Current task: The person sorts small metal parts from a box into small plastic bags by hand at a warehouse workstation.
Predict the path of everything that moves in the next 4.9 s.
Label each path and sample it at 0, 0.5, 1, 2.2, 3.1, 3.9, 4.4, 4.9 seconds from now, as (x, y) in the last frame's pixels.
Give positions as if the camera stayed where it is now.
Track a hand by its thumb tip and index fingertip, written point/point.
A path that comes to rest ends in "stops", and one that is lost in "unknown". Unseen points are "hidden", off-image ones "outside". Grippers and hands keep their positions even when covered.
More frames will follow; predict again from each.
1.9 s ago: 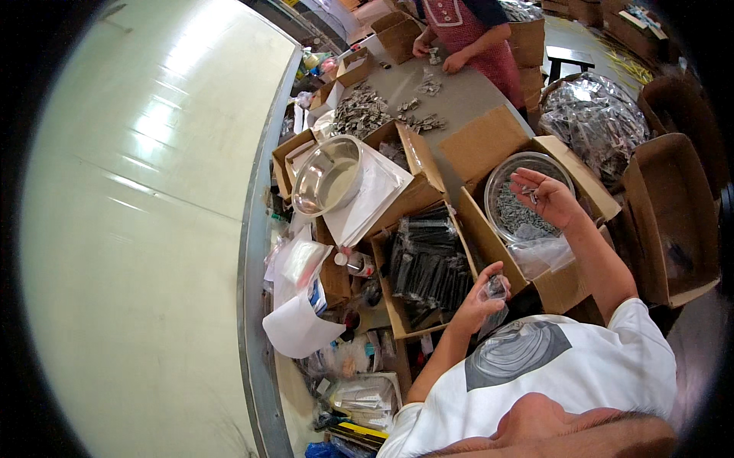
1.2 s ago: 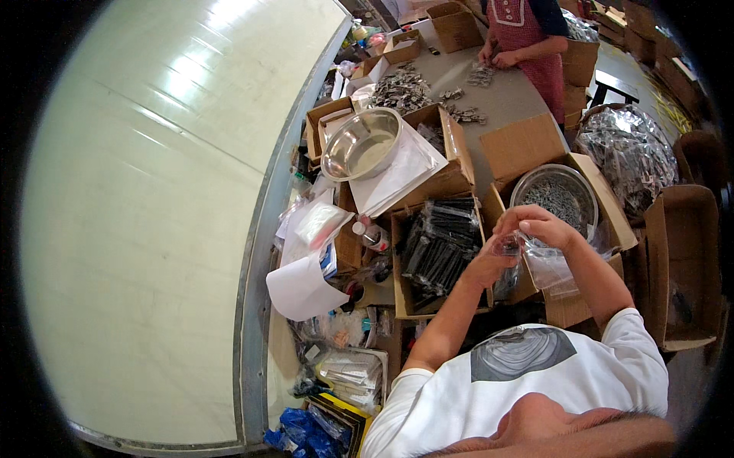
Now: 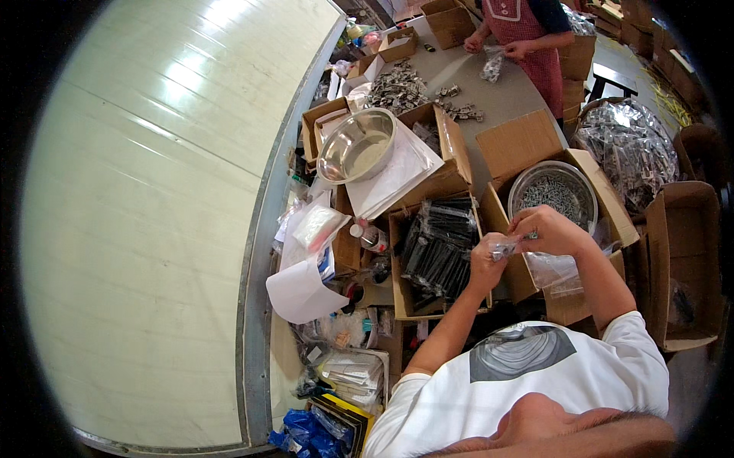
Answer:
clear plastic bag with black parts: (505, 247) (514, 258) (523, 258) (694, 225) hidden hidden hidden hidden
small clear plastic bag: hidden hidden hidden (576, 283) (525, 284) (468, 304) (427, 296) (424, 304)
left hand: (514, 248)/(512, 236) (497, 232)/(511, 237) (509, 249)/(514, 245) (563, 300)/(572, 281) (511, 294)/(501, 267) (440, 290)/(445, 294) (430, 299)/(428, 296) (440, 306)/(429, 304)
right hand: (522, 251)/(518, 240) (521, 251)/(518, 245) (529, 259)/(530, 252) (688, 237)/(690, 236) (532, 265)/(529, 263) (488, 282)/(491, 281) (469, 285)/(470, 278) (433, 325)/(426, 314)

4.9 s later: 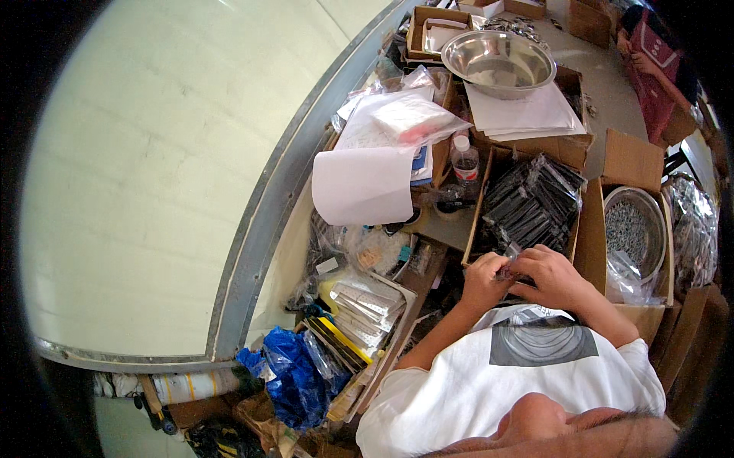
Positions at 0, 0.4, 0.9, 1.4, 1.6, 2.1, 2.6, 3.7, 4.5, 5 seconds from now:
small clear plastic bag: (509, 263) (492, 284) (454, 281) (457, 281) (460, 283) (458, 282) (482, 271) (582, 307) (582, 310) (591, 310)
wrapped black metal handles: hidden hidden hidden hidden hidden hidden (527, 203) (589, 303) (581, 320) (591, 319)
left hand: (520, 273)/(508, 265) (505, 297)/(492, 257) (469, 287)/(448, 254) (472, 287)/(453, 254) (473, 286)/(457, 255) (472, 284)/(455, 254) (492, 279)/(479, 244) (585, 309)/(595, 291) (576, 300)/(583, 266) (581, 299)/(587, 265)
right hand: (516, 293)/(513, 277) (508, 292)/(505, 284) (499, 256)/(495, 252) (492, 256)/(490, 251) (487, 253)/(486, 251) (502, 217)/(496, 201) (526, 221)/(526, 203) (601, 287)/(598, 277) (635, 226)/(629, 227) (658, 232)/(647, 221)

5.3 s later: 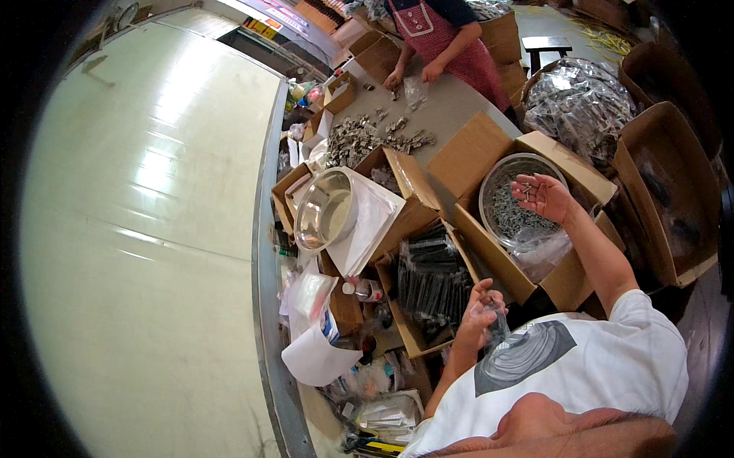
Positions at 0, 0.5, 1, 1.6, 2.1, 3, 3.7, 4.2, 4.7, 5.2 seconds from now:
small clear plastic bag: (497, 323) (496, 290) (496, 296) (504, 267) (521, 272) (683, 219) hidden hidden hidden hidden
wrapped black metal handles: (499, 329) (495, 305) (494, 306) (504, 274) (578, 257) (682, 221) hidden hidden hidden hidden
handful of silver screws: (533, 194) (502, 234) hidden hidden hidden hidden hidden hidden hidden hidden
small clear plastic bag: hidden hidden hidden hidden hidden (532, 244) (505, 284) (476, 312) (456, 323) (454, 330)
left hand: (494, 315)/(489, 281) (506, 277)/(497, 248) (506, 285)/(504, 241) (495, 263)/(500, 252) (510, 266)/(508, 266) (529, 243)/(527, 235) (487, 281)/(489, 271) (462, 304)/(464, 311) (450, 315)/(451, 322) (459, 323)/(456, 325)
right hand: (535, 174)/(519, 178) (502, 211)/(487, 227) (495, 275)/(490, 283) (511, 267)/(512, 258) (522, 275)/(523, 267) (602, 238)/(608, 231) (510, 280)/(511, 279) (492, 284)/(495, 278) (472, 300)/(472, 294) (462, 333)/(452, 326)

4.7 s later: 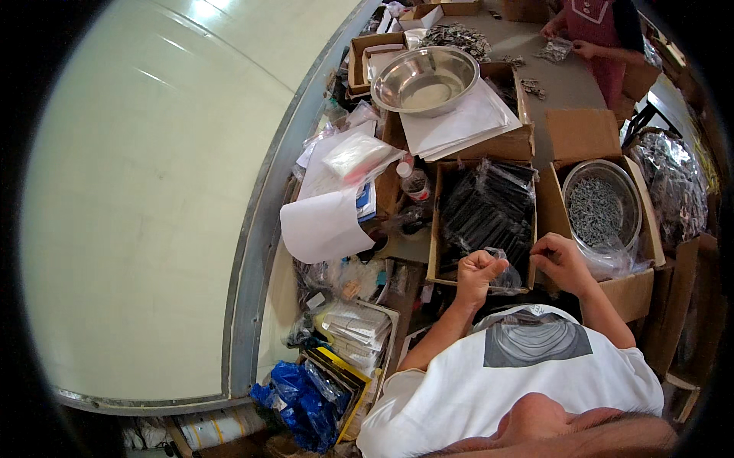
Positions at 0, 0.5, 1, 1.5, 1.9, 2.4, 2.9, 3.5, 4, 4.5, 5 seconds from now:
small clear plastic bag: (502, 273) (500, 278) (473, 297) (422, 311) (423, 306) (428, 309) (427, 311) (501, 294) (542, 297) (550, 300) (556, 303)
wrapped black metal handles: hidden hidden hidden hidden hidden hidden hidden (504, 254) (538, 308) (547, 310) (553, 311)
left hand: (502, 260)/(498, 268) (504, 275)/(495, 274) (490, 298)/(471, 266) (432, 312)/(414, 288) (429, 305)/(414, 281) (431, 308)/(415, 284) (433, 311)/(419, 285) (510, 288)/(511, 260) (546, 301)/(556, 265) (551, 299)/(559, 268) (557, 302)/(564, 268)
right hand: (535, 261)/(537, 255) (513, 288)/(508, 274) (485, 295)/(481, 290) (458, 256)/(459, 252) (460, 265)/(457, 259) (459, 266)/(460, 264) (455, 266)/(456, 259) (501, 255)/(496, 246) (591, 220)/(595, 209) (622, 199)/(610, 195) (626, 204)/(613, 192)

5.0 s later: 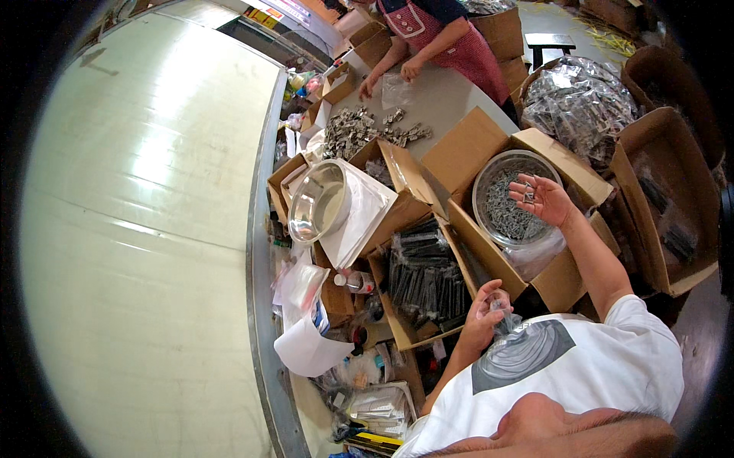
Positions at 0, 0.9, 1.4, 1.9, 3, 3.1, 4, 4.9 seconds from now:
small clear plastic bag: (505, 315) (502, 312) (498, 310) (497, 298) (511, 298) (510, 293) (521, 285) (522, 280)
wrapped black metal handles: (506, 323) (505, 320) (501, 319) (499, 311) (508, 303) (509, 303) (519, 286) (520, 290)
left hand: (502, 315)/(499, 281) (501, 313)/(499, 280) (498, 311)/(497, 278) (504, 294)/(501, 263) (508, 295)/(518, 247) (510, 298)/(519, 246) (527, 289)/(534, 276) (513, 272)/(510, 271)
right hand: (536, 176)/(519, 176) (532, 199)/(513, 180) (531, 190)/(514, 175) (524, 189)/(506, 191) (519, 333)/(491, 311) (520, 312)/(503, 294) (515, 270)/(519, 263) (522, 280)/(524, 271)

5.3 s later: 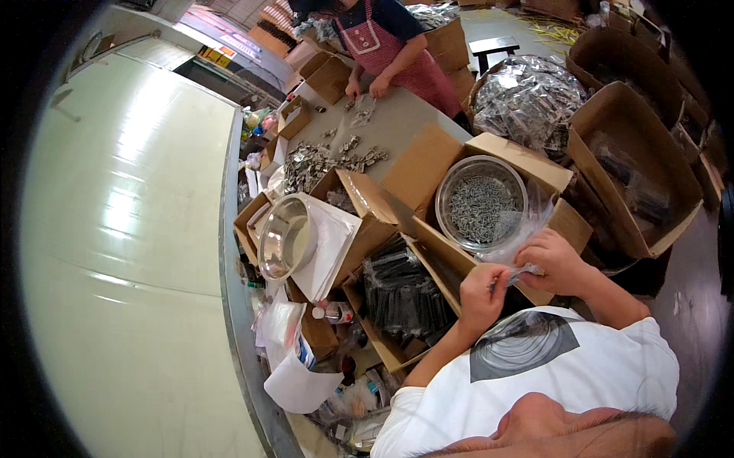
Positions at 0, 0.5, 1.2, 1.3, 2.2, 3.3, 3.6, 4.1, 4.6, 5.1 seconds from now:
small clear plastic bag: (518, 273) (530, 263) (648, 190) (648, 190) (648, 190) hidden hidden hidden hidden hidden
wrapped black metal handles: (513, 280) (532, 264) (648, 190) (648, 190) (648, 190) hidden hidden hidden hidden hidden
small clear plastic bag: hidden hidden (512, 241) (525, 242) (507, 235) (435, 323) (410, 361) (375, 390) (378, 385) (388, 377)
left hand: (505, 270)/(502, 269) (508, 256)/(507, 257) (504, 239)/(502, 229) (509, 242)/(511, 233) (490, 254)/(493, 252) (451, 326)/(443, 317) (426, 351)/(404, 336) (379, 392)/(362, 383) (381, 387)/(365, 377) (387, 381)/(373, 366)
right hand: (525, 274)/(527, 265) (561, 258)/(567, 255) (578, 222)/(581, 204) (544, 246)/(537, 218) (523, 217)/(525, 222) (460, 344)/(450, 333) (416, 366)/(411, 362) (426, 336)/(428, 333) (423, 333)/(421, 331) (429, 302)/(424, 302)

